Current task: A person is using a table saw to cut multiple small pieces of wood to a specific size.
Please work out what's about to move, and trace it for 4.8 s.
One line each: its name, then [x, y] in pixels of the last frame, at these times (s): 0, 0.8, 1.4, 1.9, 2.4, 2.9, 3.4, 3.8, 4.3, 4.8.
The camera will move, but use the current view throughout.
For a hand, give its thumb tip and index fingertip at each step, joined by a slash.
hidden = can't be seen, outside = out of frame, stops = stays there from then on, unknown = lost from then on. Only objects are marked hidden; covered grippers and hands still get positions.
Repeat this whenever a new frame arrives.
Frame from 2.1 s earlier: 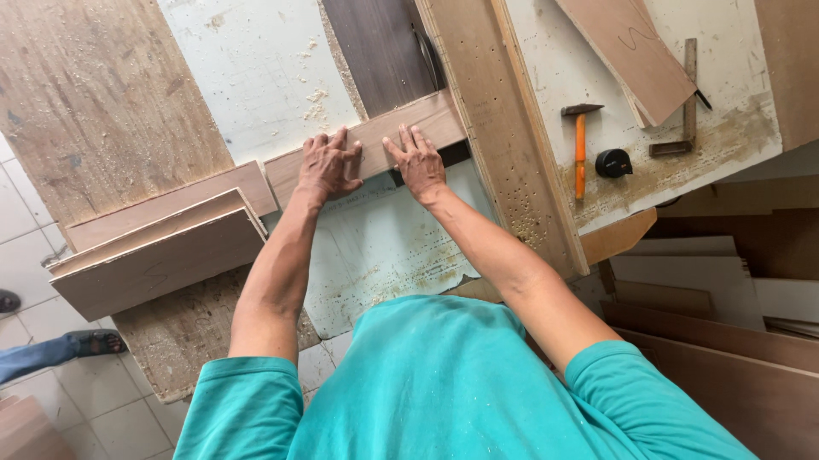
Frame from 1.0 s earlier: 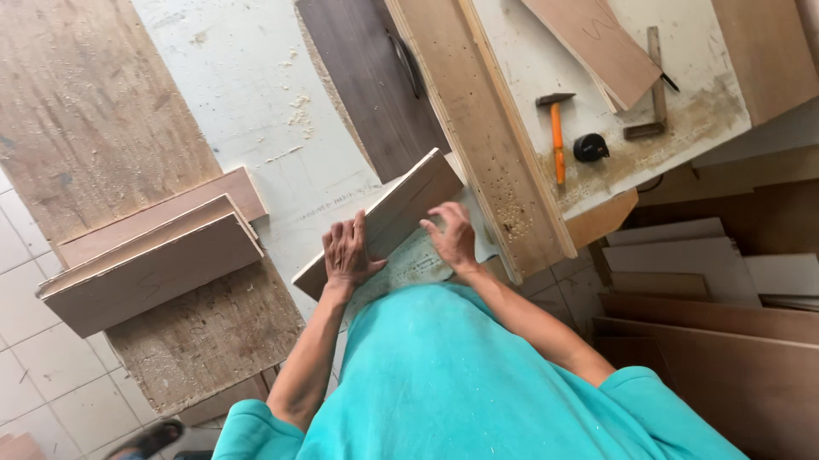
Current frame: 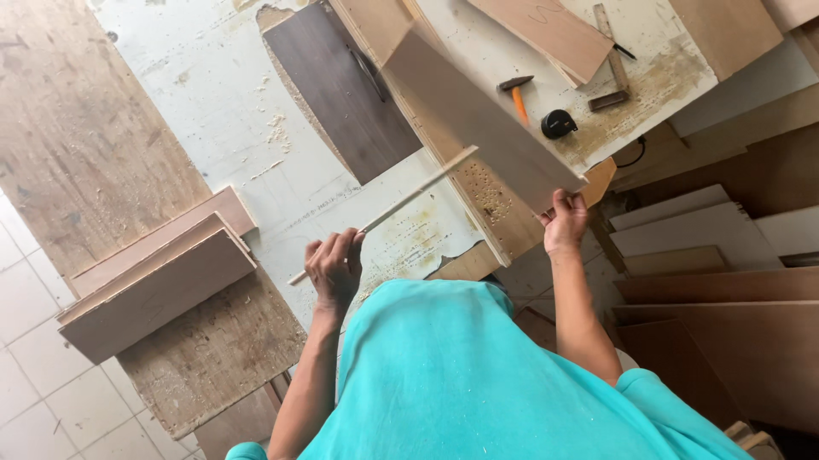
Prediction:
plywood board: [484, 121] [552, 12] stops
plywood board: [160, 296] [160, 296] [206, 283] [349, 234] [353, 201] [344, 192] [335, 175] [332, 168] [330, 163] [329, 161]
thin wood strip: [384, 215] [335, 314] stops
left hand: [365, 241]/[360, 238] [309, 294]/[293, 305] [272, 276]/[238, 229] [393, 255]/[353, 205] [339, 255]/[328, 213] [334, 242]/[324, 202] [325, 223]/[314, 185] [321, 214]/[309, 176] [318, 208]/[307, 169] [319, 205]/[307, 166]
right hand: [560, 190]/[564, 195] [540, 103]/[547, 98] [427, 244]/[424, 231] [413, 202]/[417, 207] [404, 221]/[401, 203] [371, 209]/[352, 185] [365, 187]/[347, 163] [361, 179]/[344, 155] [358, 174]/[341, 149] [356, 171]/[340, 146]

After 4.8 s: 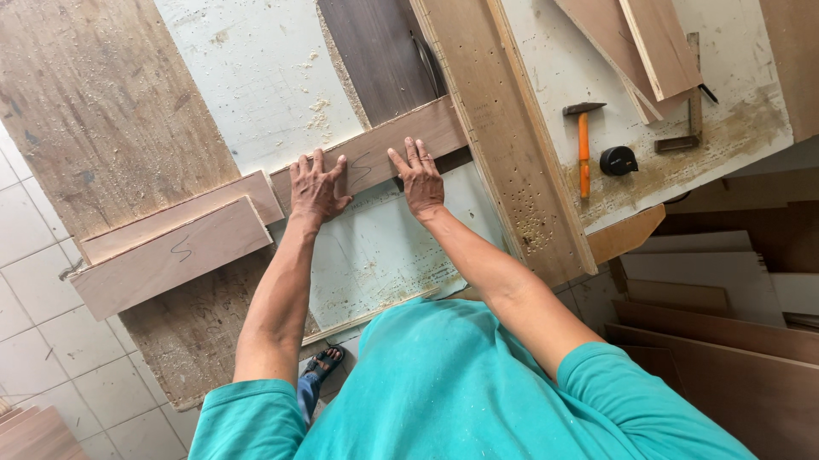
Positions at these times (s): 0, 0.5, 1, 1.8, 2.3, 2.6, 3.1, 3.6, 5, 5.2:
plywood board: [369, 155] [367, 155] [367, 154] [366, 152] [367, 154] [372, 166] [397, 220] [448, 236] [627, 62] [627, 62]
left hand: [354, 208]/[347, 163] [354, 208]/[347, 164] [353, 205]/[347, 164] [350, 205]/[345, 163] [349, 205]/[343, 163] [355, 218]/[349, 176] [379, 274]/[374, 233] [444, 326]/[404, 265] [260, 285]/[228, 250] [233, 274]/[212, 216]
right hand: [399, 176]/[387, 148] [399, 177]/[386, 149] [398, 176]/[385, 148] [398, 174]/[385, 150] [398, 176]/[388, 151] [404, 190]/[394, 164] [426, 250]/[424, 231] [441, 274]/[445, 270] [547, 176]/[533, 171] [471, 260]/[464, 247]

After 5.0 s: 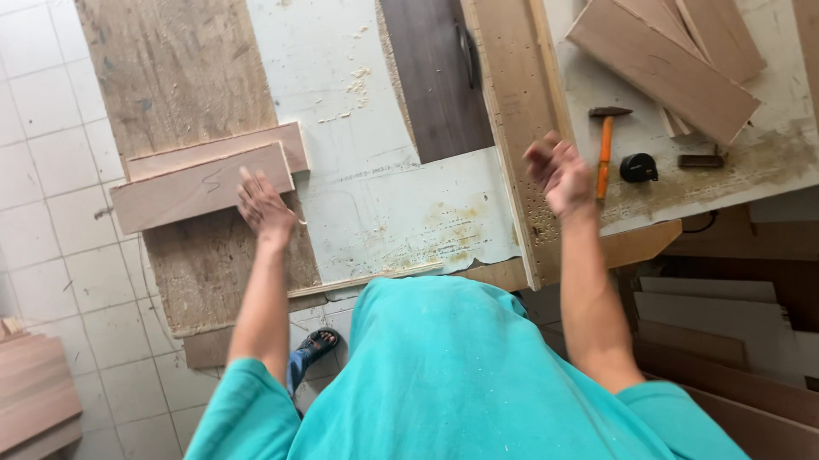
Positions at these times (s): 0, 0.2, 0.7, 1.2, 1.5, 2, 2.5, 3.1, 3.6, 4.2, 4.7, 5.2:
plywood board: [202, 188] [201, 186] [354, 200] [411, 191] [412, 188] [408, 166] [402, 140] [400, 127] [399, 123] stops
left hand: [280, 220]/[259, 180] [258, 207]/[251, 149] [411, 228]/[409, 162] [386, 234]/[388, 191] [389, 227]/[390, 188] [386, 208]/[386, 169] [379, 183]/[381, 143] [378, 169]/[379, 131] [379, 164]/[380, 126] [379, 162]/[381, 126] [378, 157]/[379, 126] [376, 163]/[377, 127]
right hand: [567, 150]/[554, 144] [481, 227]/[477, 215] [432, 241]/[432, 222] [464, 188]/[463, 195] [437, 214]/[443, 197] [421, 192]/[415, 161] unknown

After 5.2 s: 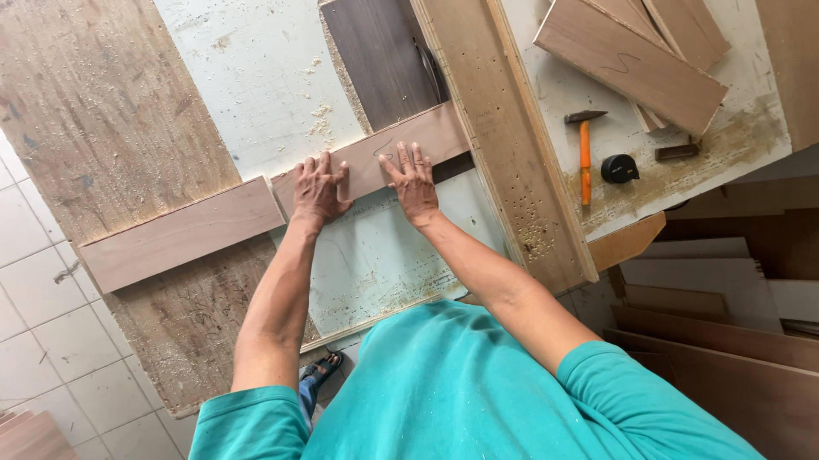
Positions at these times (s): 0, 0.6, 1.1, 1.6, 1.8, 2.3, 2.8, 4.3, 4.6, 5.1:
plywood board: [370, 161] [376, 175] [409, 236] [477, 237] [523, 225] [674, 64] stops
plywood board: [182, 234] [182, 234] [182, 234] [182, 234] [182, 234] [182, 234] [178, 234] [388, 210] [382, 200] [375, 175]
left hand: [354, 211]/[349, 171] [359, 224]/[354, 186] [385, 298]/[371, 251] [455, 318]/[439, 271] [487, 314]/[488, 262] [399, 303]/[374, 275] [247, 258]/[233, 199] [381, 263]/[375, 220] [377, 249]/[369, 210] [369, 222]/[360, 182]
right hand: [390, 188]/[379, 159] [397, 203]/[387, 175] [444, 257]/[457, 255] [478, 304]/[479, 280] [528, 260]/[523, 262] [656, 139]/[637, 149] [466, 281]/[463, 280] [411, 245]/[402, 214] [408, 225]/[395, 198] [402, 198]/[387, 169]

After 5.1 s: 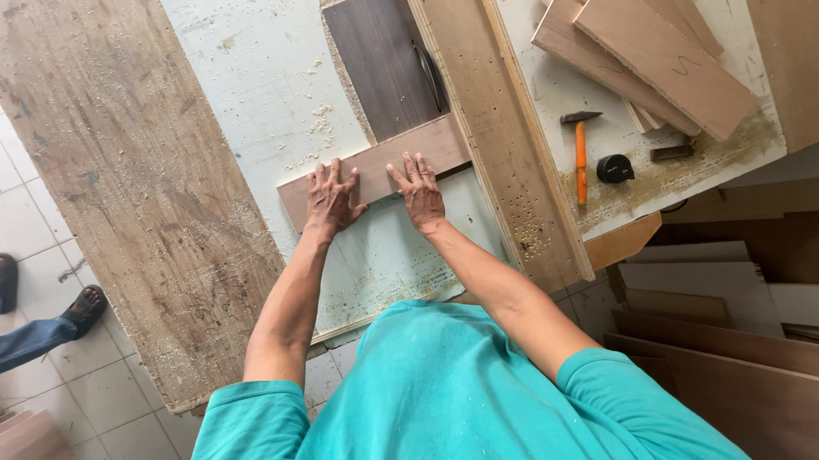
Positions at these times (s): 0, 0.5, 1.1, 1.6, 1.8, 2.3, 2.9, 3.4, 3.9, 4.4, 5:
plywood board: [374, 171] [372, 165] [371, 163] [370, 161] [371, 160] [370, 160] [370, 159] [370, 160] [372, 165] [393, 215] [384, 252]
left hand: [366, 216]/[358, 177] [366, 208]/[357, 169] [365, 205]/[357, 165] [366, 204]/[357, 164] [366, 204]/[357, 164] [366, 201]/[358, 163] [361, 199]/[356, 165] [363, 200]/[356, 163] [364, 206]/[356, 169] [383, 260]/[370, 206] [356, 281]/[343, 270]
right hand: [399, 193]/[384, 164] [397, 187]/[383, 157] [397, 184]/[382, 154] [396, 183]/[381, 154] [396, 183]/[381, 153] [395, 182]/[381, 154] [395, 181]/[381, 156] [395, 181]/[383, 156] [396, 186]/[383, 159] [414, 239]/[411, 216] [476, 270]/[479, 258]

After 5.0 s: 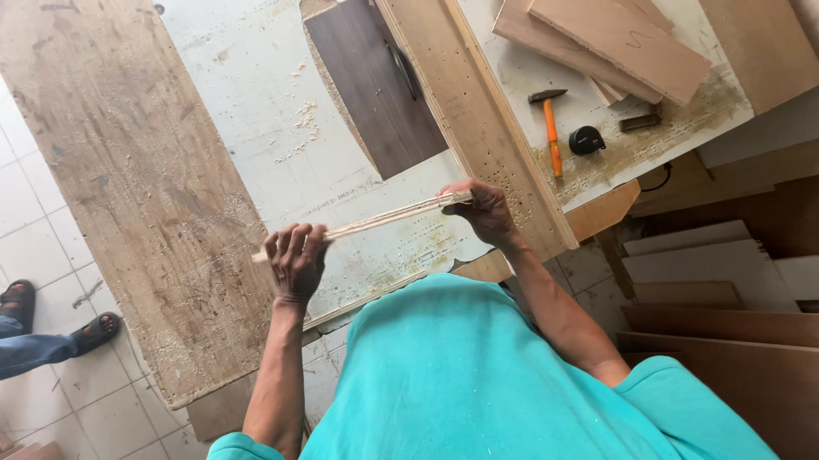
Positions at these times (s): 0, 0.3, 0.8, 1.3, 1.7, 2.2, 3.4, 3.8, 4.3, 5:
plywood board: [365, 222] [392, 187] [516, 126] [622, 146] [628, 17] stops
thin wood strip: [356, 302] [356, 302] [356, 302] [356, 302] [373, 274] hidden hidden hidden hidden hidden
thin wood strip: [362, 227] [346, 238] [252, 221] [346, 226] hidden hidden hidden hidden hidden hidden
left hand: [336, 245]/[324, 235] [319, 249]/[313, 238] [293, 277]/[268, 261] [382, 304]/[357, 289] [378, 298]/[376, 296] [615, 196]/[629, 211] [591, 238]/[591, 246] [673, 207]/[665, 210] [693, 178]/[680, 183] [671, 195]/[660, 194]
right hand: [444, 218]/[445, 205] [487, 221]/[488, 214] [596, 243]/[589, 249] [658, 247]/[632, 237] [711, 102]/[684, 102] [623, 266]/[599, 222] [702, 176]/[727, 165] [763, 114]/[738, 128] [690, 156]/[692, 158] [670, 147]/[667, 160]

